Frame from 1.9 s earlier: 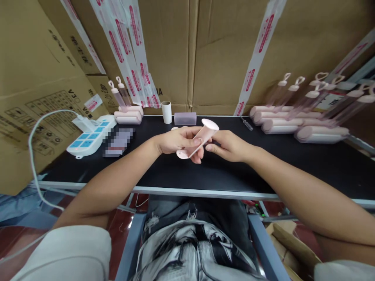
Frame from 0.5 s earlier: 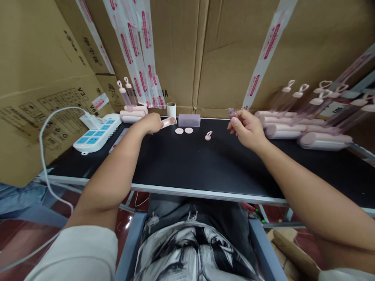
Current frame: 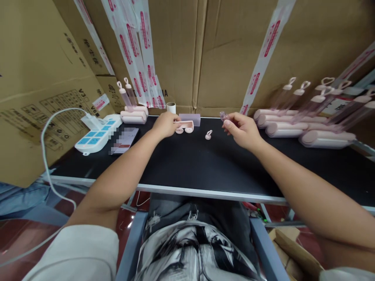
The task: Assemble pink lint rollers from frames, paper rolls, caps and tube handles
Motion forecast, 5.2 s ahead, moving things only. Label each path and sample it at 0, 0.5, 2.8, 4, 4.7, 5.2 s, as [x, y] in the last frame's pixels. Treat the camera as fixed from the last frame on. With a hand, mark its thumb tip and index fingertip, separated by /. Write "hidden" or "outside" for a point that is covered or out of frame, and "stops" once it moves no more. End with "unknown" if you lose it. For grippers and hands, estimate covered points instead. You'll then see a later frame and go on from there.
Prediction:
translucent tube handle: [223, 117] [221, 119] [169, 118] stops
pink heart-loop cap: [209, 135] [209, 135] [208, 136] [202, 134] [196, 130] [196, 130]
pink roller frame: [133, 114] [133, 114] [133, 114] [133, 114] [133, 114] [153, 113]
translucent tube handle: [126, 100] [126, 100] [126, 100] [126, 100] [126, 100] [142, 98]
pink heart-loop cap: [121, 87] [121, 87] [121, 87] [121, 87] [121, 87] [134, 83]
translucent roller cover: [134, 119] [134, 119] [134, 119] [134, 119] [134, 119] [156, 120]
left hand: [179, 124]/[180, 123] [186, 122]/[186, 121] [174, 124]/[169, 121] [161, 103]/[153, 105] [111, 86]/[106, 85] unknown
right hand: [223, 123]/[223, 124] [220, 125]/[219, 127] [210, 133]/[210, 129] [201, 135]/[203, 135] [195, 128]/[198, 121] [200, 134]/[200, 125]

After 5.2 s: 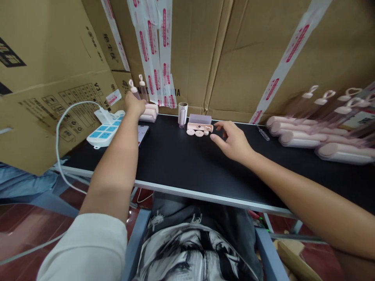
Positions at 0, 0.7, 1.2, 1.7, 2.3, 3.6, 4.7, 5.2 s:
pink roller frame: [165, 112] [216, 112] [180, 92] [193, 103] [244, 126] hidden [221, 145] [220, 146]
translucent tube handle: [156, 95] [198, 92] [161, 82] [175, 88] [227, 119] hidden [187, 160] [193, 157]
pink heart-loop cap: [149, 80] [182, 71] [142, 69] [158, 69] [208, 110] [201, 140] hidden hidden
translucent roller cover: [165, 119] [224, 124] [230, 119] [224, 124] [238, 123] stops
white paper roll: hidden [222, 122] [188, 99] [197, 113] [255, 131] hidden hidden [224, 145]
right hand: [212, 136]/[212, 127] [217, 131]/[218, 121] [230, 125]/[231, 110] [221, 123]/[220, 112] [251, 112]/[253, 111] unknown

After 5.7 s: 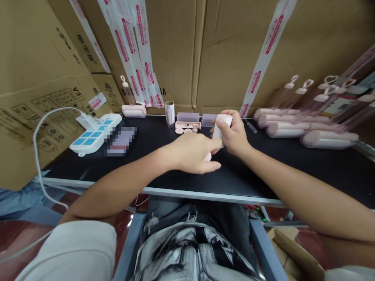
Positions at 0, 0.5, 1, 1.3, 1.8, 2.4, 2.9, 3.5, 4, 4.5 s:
pink roller frame: [207, 157] [205, 145] [205, 160] stops
translucent tube handle: [178, 158] [177, 159] [185, 159] stops
white paper roll: [221, 127] [214, 132] [212, 134] [212, 136] [211, 123] [210, 118] [203, 105] [216, 118] [242, 103] [237, 113]
round pink end cap: hidden hidden hidden hidden hidden [227, 117] [223, 130] stops
round pink end cap: hidden [212, 125] [205, 131] [205, 132] [194, 120] [191, 115] [184, 107] [197, 117] hidden hidden
left hand: [216, 164]/[211, 154] [230, 167]/[219, 161] [208, 141]/[209, 129] [207, 142]/[206, 131] [198, 122]/[192, 116] [196, 116]/[190, 111] [191, 105]/[182, 104] [203, 113]/[195, 114] [211, 131]/[209, 127] [217, 133]/[213, 130]
right hand: [214, 120]/[221, 116] [208, 136]/[213, 123] [203, 143]/[212, 127] [202, 148]/[209, 130] [224, 132]/[213, 120] [223, 122]/[221, 112] [221, 132]/[220, 125] [216, 127]/[219, 111] [242, 103]/[251, 95] [234, 117]/[245, 100]

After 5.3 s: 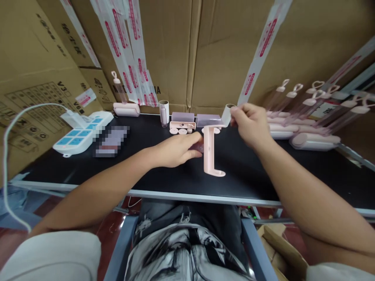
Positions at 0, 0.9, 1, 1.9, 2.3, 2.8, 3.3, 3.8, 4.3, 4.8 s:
pink roller frame: [209, 151] [208, 145] [209, 142] [275, 92] [238, 114] [245, 102] [239, 104] [219, 122] [214, 120] [212, 121]
translucent tube handle: [197, 146] [194, 143] [194, 143] [186, 106] [213, 128] [232, 119] stops
left hand: [200, 156]/[198, 151] [205, 154]/[200, 143] [207, 151]/[200, 140] [193, 119]/[183, 112] [217, 142]/[210, 132] [195, 122]/[193, 125] [190, 119]/[188, 124] [201, 131]/[202, 121] [203, 131]/[203, 121] [202, 129]/[199, 122]
right hand: [229, 109]/[230, 117] [206, 143]/[199, 143] [207, 141]/[201, 140] [256, 98]/[257, 101] [211, 125]/[218, 119] [235, 112]/[240, 114] [233, 113]/[236, 114] [223, 130]/[229, 127] [231, 116]/[234, 114] [202, 144]/[202, 132]

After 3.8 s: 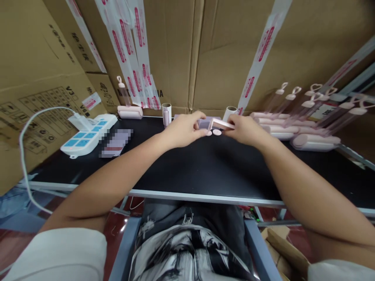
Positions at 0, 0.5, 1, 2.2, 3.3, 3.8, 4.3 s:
pink roller frame: [221, 123] [217, 121] [215, 123] [214, 129] stops
pink heart-loop cap: [183, 142] [183, 142] [183, 142] [183, 142] [221, 131] stops
pink lint roller: [130, 112] [130, 112] [130, 112] [130, 112] [130, 112] [130, 112] [140, 109]
translucent roller cover: [131, 115] [131, 115] [131, 115] [131, 115] [131, 115] [131, 115] [149, 123]
left hand: [204, 132]/[205, 123] [206, 132]/[205, 122] [205, 130]/[201, 123] [196, 119]/[195, 117] [222, 129]/[219, 130] [177, 91]/[175, 94] unknown
right hand: [225, 131]/[230, 128] [233, 117]/[236, 116] [205, 145]/[204, 133] [201, 149]/[203, 135] [233, 118]/[229, 115] [242, 111]/[239, 112] [241, 110]/[237, 111]

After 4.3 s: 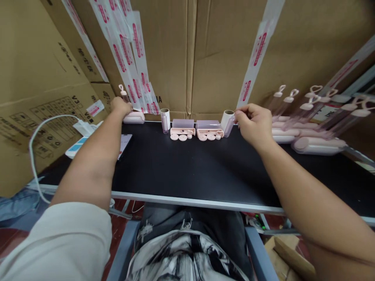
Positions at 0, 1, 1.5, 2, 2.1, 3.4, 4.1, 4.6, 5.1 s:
pink lint roller: [140, 114] [160, 109] [158, 111] [157, 114] [157, 114] [223, 133] [231, 128] [234, 127] [203, 155]
translucent roller cover: [149, 127] [186, 146] [188, 139] [176, 143] [175, 143] [183, 144] [183, 144] [183, 144] hidden
pink heart-loop cap: [121, 85] [117, 71] [117, 74] [117, 77] [118, 77] [185, 128] [176, 129] hidden hidden
right hand: [237, 113]/[233, 115] [192, 147]/[196, 138] [187, 140]/[185, 124] [176, 147]/[175, 140] [176, 145]/[175, 139] [215, 131]/[226, 118] [223, 125]/[235, 113] [226, 123]/[238, 111] [194, 165]/[196, 145]

